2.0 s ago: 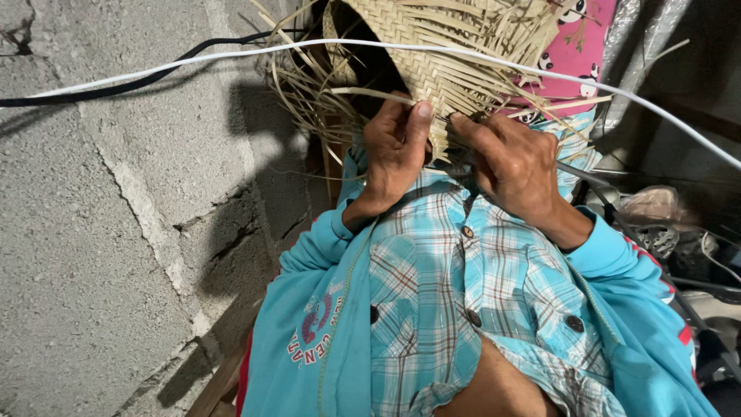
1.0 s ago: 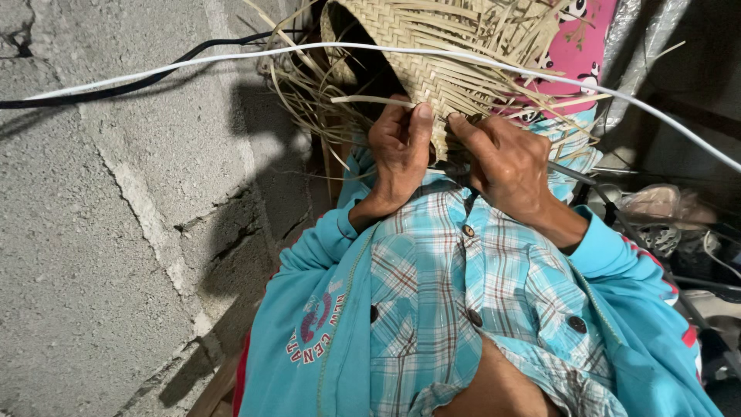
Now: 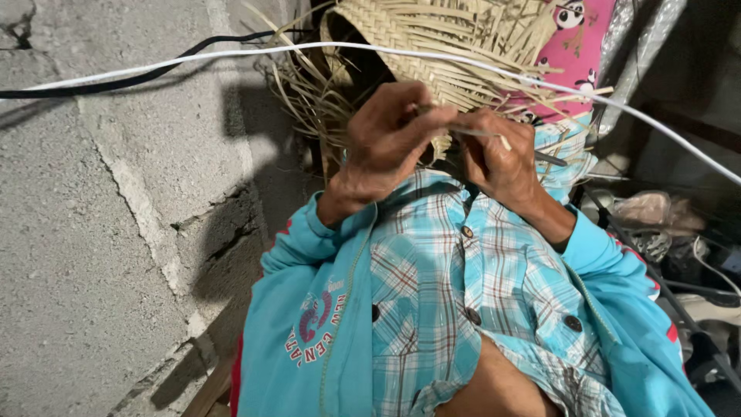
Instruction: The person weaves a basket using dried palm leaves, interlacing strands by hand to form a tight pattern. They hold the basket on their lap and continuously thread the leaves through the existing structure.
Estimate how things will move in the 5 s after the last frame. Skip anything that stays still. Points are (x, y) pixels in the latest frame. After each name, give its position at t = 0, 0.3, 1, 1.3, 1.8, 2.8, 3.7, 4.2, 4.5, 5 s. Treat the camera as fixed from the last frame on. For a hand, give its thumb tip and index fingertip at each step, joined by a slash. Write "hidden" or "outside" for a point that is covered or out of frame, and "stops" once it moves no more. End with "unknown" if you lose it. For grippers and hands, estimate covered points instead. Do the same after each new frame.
thin metal weaving tool: (549, 159) (547, 157) (539, 146) (542, 148) (544, 151) (550, 158) (481, 154) (472, 156) (591, 192) (584, 189)
left hand: (448, 112)/(459, 100) (436, 162)/(434, 148) (427, 117)/(424, 120) (430, 117)/(426, 115) (432, 120)/(425, 118) (448, 142)/(439, 123) (435, 118)/(427, 130) (446, 120)/(436, 115) (434, 114)/(442, 114) (435, 115)/(424, 143)
right hand: (462, 130)/(453, 122) (457, 131)/(455, 122) (463, 126)/(461, 121) (462, 125)/(462, 118) (465, 122)/(466, 119) (477, 135)/(460, 113) (519, 170)/(492, 143) (517, 190)/(491, 167) (498, 168)/(471, 126) (491, 160)/(466, 122)

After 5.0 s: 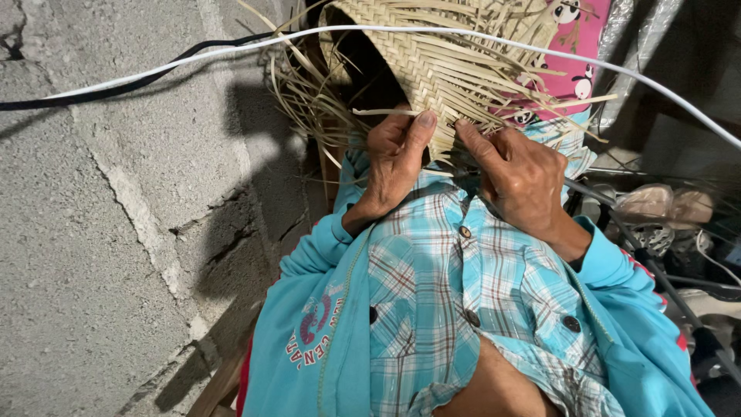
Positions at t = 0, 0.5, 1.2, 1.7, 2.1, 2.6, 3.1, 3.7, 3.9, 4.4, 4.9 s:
thin metal weaving tool: (581, 189) (574, 186) (559, 172) (554, 166) (557, 168) (551, 161) (545, 159) (545, 160) (551, 166) (564, 176) (586, 192)
left hand: (431, 117)/(421, 145) (426, 117)/(431, 133) (431, 120)/(425, 149) (427, 123)/(444, 111) (455, 168)/(449, 165) (432, 120)/(424, 124) (436, 126)/(427, 125) (442, 124)/(432, 121) (431, 124)/(401, 109) (443, 132)/(444, 139) (441, 129)/(441, 118)
right hand: (488, 161)/(462, 124) (485, 163)/(463, 122) (477, 145)/(463, 121) (466, 142)/(460, 125) (460, 140)/(462, 128) (471, 132)/(467, 124) (467, 132)/(467, 127) (463, 133)/(460, 129) (464, 133)/(461, 126) (482, 155)/(460, 128) (502, 169)/(479, 136)

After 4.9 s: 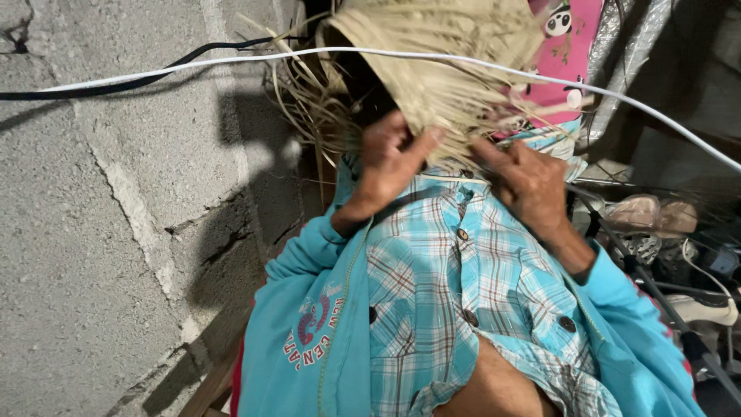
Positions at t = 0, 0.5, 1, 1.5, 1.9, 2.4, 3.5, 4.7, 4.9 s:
thin metal weaving tool: (579, 193) (578, 191) (578, 188) (577, 185) (573, 186) (577, 192) (557, 167) (546, 168) (546, 168)
left hand: (438, 130)/(438, 119) (447, 150)/(442, 121) (449, 133)/(442, 122) (438, 128)/(427, 144) (436, 127)/(422, 152) (437, 128)/(413, 155) (439, 129)/(439, 129) (434, 135)/(426, 133) (433, 130)/(424, 130)
right hand: (497, 171)/(476, 138) (515, 178)/(486, 147) (507, 184)/(475, 168) (488, 163)/(467, 132) (487, 161)/(468, 130) (488, 171)/(466, 137) (473, 144)/(466, 131) (467, 138)/(469, 132) (469, 137)/(466, 134)

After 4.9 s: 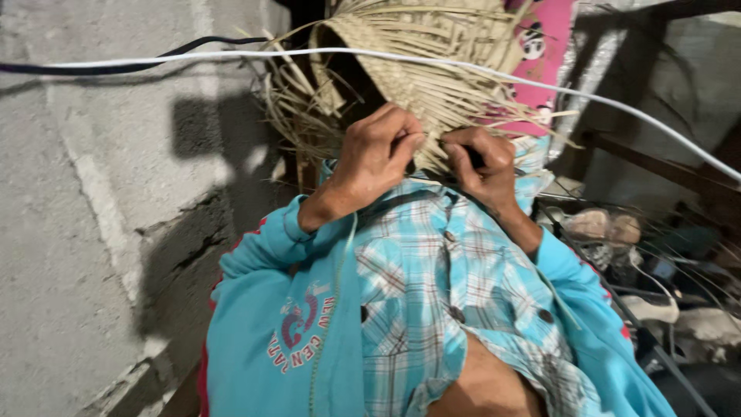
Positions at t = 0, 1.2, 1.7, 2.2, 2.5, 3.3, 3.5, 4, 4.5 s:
woven palm leaf basket: (415, 70) (420, 69) (421, 60) (417, 64) (410, 69) (408, 81) (408, 80) (420, 84) (422, 86)
thin metal weaving tool: (522, 175) (522, 175) (529, 179) (525, 184) (528, 187) (541, 196) (573, 214) (577, 204) (581, 192)
left hand: (421, 135)/(413, 134) (440, 135)/(429, 124) (429, 137)/(415, 117) (427, 149)/(429, 143) (427, 149)/(421, 143) (430, 152)/(431, 143) (423, 143)/(419, 148) (438, 161)/(440, 147) (439, 164)/(439, 144)
right hand: (452, 145)/(449, 142) (452, 148)/(450, 142) (451, 153)/(446, 140) (447, 155)/(443, 140) (449, 166)/(440, 141) (458, 172)/(445, 147) (496, 183)/(480, 156) (561, 187)/(547, 173) (480, 185)/(466, 161)

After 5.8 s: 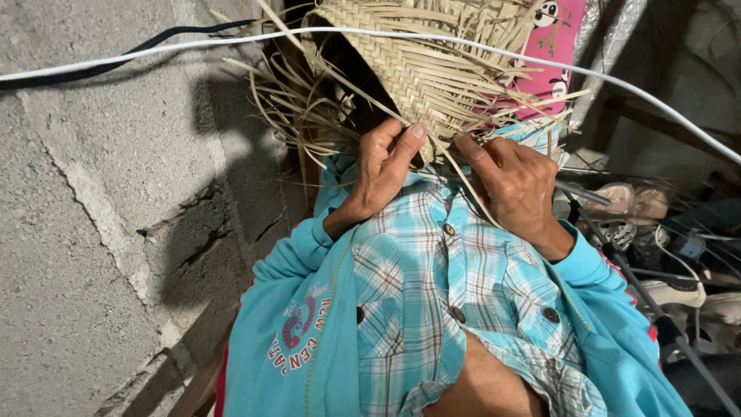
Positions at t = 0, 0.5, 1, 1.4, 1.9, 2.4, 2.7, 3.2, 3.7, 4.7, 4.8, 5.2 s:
woven palm leaf basket: (417, 67) (415, 68) (415, 70) (415, 70) (413, 70) (416, 65) (421, 43) (432, 38) (434, 37) (432, 39) (427, 42) (423, 59)
thin metal weaving tool: (581, 193) (583, 192) (583, 194) (582, 194) (565, 178) (549, 169) (559, 159) (564, 164) (567, 162) (562, 159) (559, 160) (550, 161)
left hand: (420, 130)/(420, 147) (426, 131)/(410, 160) (422, 127)/(409, 157) (423, 129)/(408, 158) (419, 127)/(415, 150) (414, 126)/(411, 152) (433, 129)/(428, 142) (439, 129)/(435, 140) (434, 145)/(446, 134) (446, 157)/(435, 151) (442, 177)/(433, 165) (380, 254)/(372, 250)
right hand: (468, 167)/(461, 136) (464, 164)/(460, 134) (466, 167)/(463, 135) (467, 168)/(464, 136) (457, 161)/(456, 136) (449, 154)/(453, 137) (466, 142)/(466, 135) (465, 145)/(469, 138) (465, 139)/(475, 139) (470, 142)/(473, 141) (467, 138)/(471, 139) (460, 137)/(465, 136)

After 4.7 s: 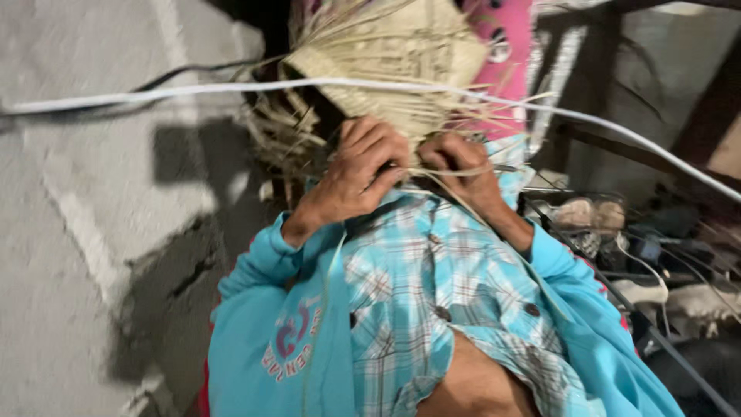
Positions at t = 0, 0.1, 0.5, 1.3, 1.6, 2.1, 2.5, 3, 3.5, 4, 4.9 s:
woven palm leaf basket: (387, 72) (382, 74) (381, 89) (378, 89) (378, 90) (381, 90) (383, 90) (384, 89) (383, 90) (381, 92) (386, 96)
thin metal weaving tool: (506, 168) (503, 169) (496, 170) (494, 171) (493, 170) (490, 167) hidden hidden hidden (489, 168) (548, 207)
left hand: (407, 169)/(396, 165) (404, 186)/(396, 176) (351, 251)/(344, 250) (387, 195)/(386, 191) (385, 156)/(382, 148) (386, 150)/(383, 144) (389, 150)/(386, 144) (388, 150)/(384, 146) (392, 149)/(387, 143) (396, 149)/(391, 144) (382, 135)/(372, 142)
right hand: (428, 158)/(430, 157) (425, 155)/(429, 155) (419, 154)/(423, 153) (413, 154)/(418, 152) (413, 154)/(415, 148) (417, 152)/(418, 150) (418, 152)/(424, 152) (422, 151)/(425, 150) (419, 151)/(424, 148) (415, 152)/(416, 149) (477, 178)/(455, 149)

